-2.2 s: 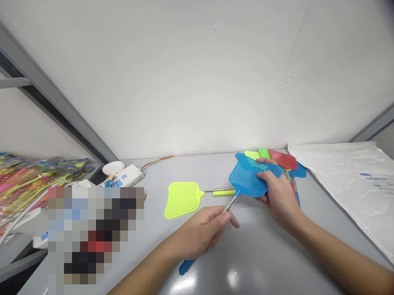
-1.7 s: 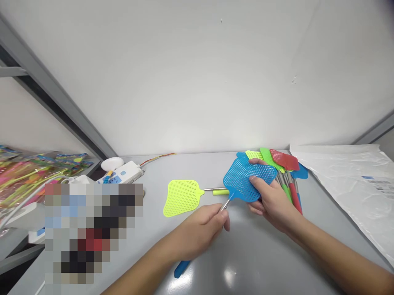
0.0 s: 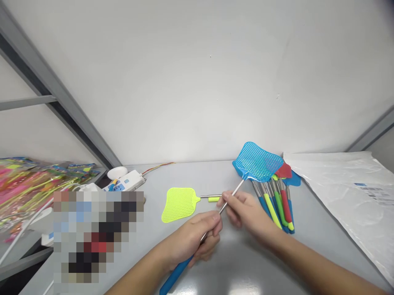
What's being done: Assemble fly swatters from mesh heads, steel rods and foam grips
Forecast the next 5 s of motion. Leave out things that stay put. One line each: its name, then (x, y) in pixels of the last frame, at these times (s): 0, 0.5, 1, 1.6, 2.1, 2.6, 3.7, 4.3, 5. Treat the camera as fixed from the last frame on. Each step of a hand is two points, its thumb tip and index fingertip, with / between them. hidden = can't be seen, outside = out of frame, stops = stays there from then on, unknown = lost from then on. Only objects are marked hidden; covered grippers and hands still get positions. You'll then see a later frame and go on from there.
blue telescopic fly swatter: (229, 201) (229, 196) (241, 188) (249, 183) (257, 174) (281, 165) (282, 163) (297, 161) (292, 184)
left hand: (219, 215)/(214, 235) (216, 215)/(209, 236) (215, 216)/(205, 237) (215, 216)/(205, 238) (214, 214)/(203, 237) (212, 220)/(200, 239) (213, 220)/(205, 239) (203, 202)/(196, 219) (160, 175)/(166, 188)
right hand: (229, 185)/(223, 199) (226, 190)/(221, 205) (254, 165)/(250, 180) (250, 172)/(241, 185) (249, 172)/(249, 192) (295, 146)/(288, 157) (241, 185)/(235, 193) (276, 162)/(267, 173) (250, 178)/(240, 181)

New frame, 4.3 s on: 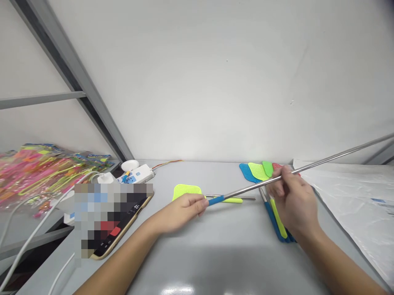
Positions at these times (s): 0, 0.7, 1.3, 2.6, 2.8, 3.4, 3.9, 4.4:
blue telescopic fly swatter: (308, 167) (301, 190) (299, 188) (275, 176) (282, 177) (262, 180) (260, 195) (247, 180)
left hand: (209, 199)/(201, 215) (171, 170)/(176, 183) (183, 183)/(179, 205) (170, 180)/(171, 197) (174, 180)/(176, 198) (173, 180)/(173, 196) (202, 195)/(204, 215) (188, 182)/(188, 199)
right hand: (285, 167)/(276, 177) (258, 181)/(247, 183) (249, 182)/(237, 186) (271, 166)/(264, 174) (262, 174)/(251, 179) (295, 160)/(288, 172) (261, 176)/(235, 181) (258, 180)/(238, 179)

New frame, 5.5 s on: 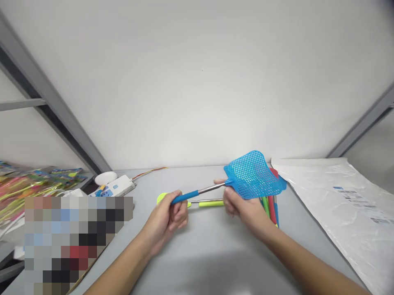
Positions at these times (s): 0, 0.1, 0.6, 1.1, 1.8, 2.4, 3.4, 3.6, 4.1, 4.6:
blue telescopic fly swatter: (227, 183) (239, 190) (233, 179) (258, 177) (257, 176) (252, 176) (245, 186) stops
telescopic steel rod: (212, 200) (212, 200) (212, 200) (212, 200) (212, 200) (212, 200) (216, 200) (221, 210) (216, 203) (254, 175)
neon yellow foam grip: (212, 204) (212, 204) (212, 204) (212, 204) (212, 204) (212, 204) (224, 202) (226, 218) (218, 226) (219, 225)
left hand: (181, 191)/(174, 215) (190, 197)/(185, 222) (219, 231)/(210, 243) (215, 237)/(211, 247) (207, 225)/(200, 237) (207, 223)/(195, 236) (215, 233)/(215, 221) (219, 240)/(223, 246) (218, 232)/(219, 243) (214, 229)/(220, 237)
right hand: (227, 188)/(222, 186) (220, 195)/(214, 189) (221, 188)/(222, 200) (251, 197)/(253, 201) (260, 190)/(257, 179) (243, 193)/(243, 193) (215, 197)/(211, 194) (217, 210)/(212, 209) (214, 210)/(206, 211) (257, 170)/(250, 178)

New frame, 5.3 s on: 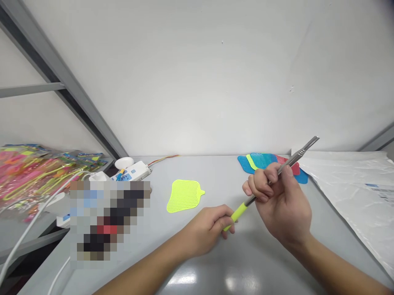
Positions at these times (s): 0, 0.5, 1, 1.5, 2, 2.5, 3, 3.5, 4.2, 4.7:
telescopic steel rod: (281, 170) (259, 182) (240, 183) (223, 211) (220, 214) (218, 219) (219, 223) (222, 224) (246, 193) (249, 200)
neon yellow foam grip: (235, 216) (232, 206) (212, 194) (197, 201) (191, 211) (198, 215) (200, 219) (203, 221) (229, 197) (232, 206)
left hand: (231, 219)/(237, 227) (226, 206)/(227, 219) (205, 188)/(207, 199) (183, 174)/(195, 182) (169, 165)/(199, 181) (175, 171)/(207, 191) (179, 173)/(208, 199) (185, 176)/(211, 203) (214, 198)/(211, 208) (218, 205)/(203, 220)
right hand: (284, 165)/(276, 185) (251, 181)/(246, 196) (248, 169)/(243, 179) (226, 214)/(234, 227) (224, 220)/(234, 229) (224, 225)/(231, 232) (225, 228)/(228, 237) (227, 228)/(230, 236) (244, 194)/(253, 206) (246, 200)/(257, 214)

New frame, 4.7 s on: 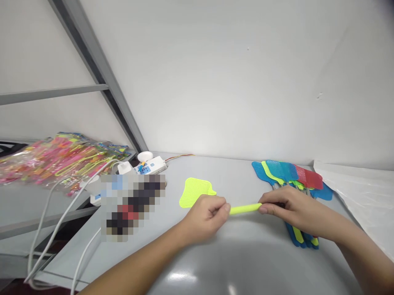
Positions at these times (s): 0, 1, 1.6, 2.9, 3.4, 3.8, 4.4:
neon yellow mesh swatter head: (196, 192) (196, 192) (270, 163) (262, 177) (255, 181) (266, 176) (300, 163)
telescopic steel rod: (262, 206) (192, 167) (235, 211) (233, 208) (224, 220) (232, 208) (242, 203)
neon yellow foam grip: (244, 209) hidden hidden (204, 250) (200, 249) (194, 251) (188, 249)
left hand: (230, 206)/(214, 218) (189, 173)/(202, 181) (234, 211)/(234, 229) (232, 206)/(228, 228) (232, 203)/(236, 219) (236, 204)/(233, 224) (237, 207)/(229, 227)
right hand: (259, 206)/(270, 221) (203, 194)/(203, 193) (270, 163)/(282, 173) (261, 177)/(267, 203) (252, 185)/(260, 208) (260, 180)/(269, 193) (256, 185)/(262, 200)

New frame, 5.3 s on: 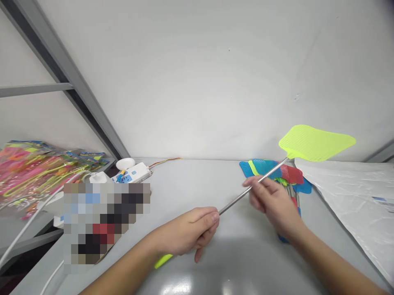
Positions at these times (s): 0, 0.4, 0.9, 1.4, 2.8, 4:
neon yellow mesh swatter head: (315, 143) (364, 128) (377, 123) outside hidden outside
telescopic steel rod: (238, 198) (256, 190) (262, 184) (278, 182) (302, 173) (291, 168)
neon yellow foam grip: (165, 260) (162, 256) (159, 249) (161, 250) (197, 195) (183, 187)
left hand: (222, 215)/(211, 234) (220, 213)/(208, 232) (218, 213)/(206, 231) (219, 216)/(207, 233) (202, 194)/(194, 205) (181, 176)/(174, 190)
right hand: (249, 184)/(241, 190) (258, 180)/(248, 190) (257, 181)/(249, 193) (241, 194)/(234, 203) (271, 172)/(263, 179) (280, 163)/(272, 168)

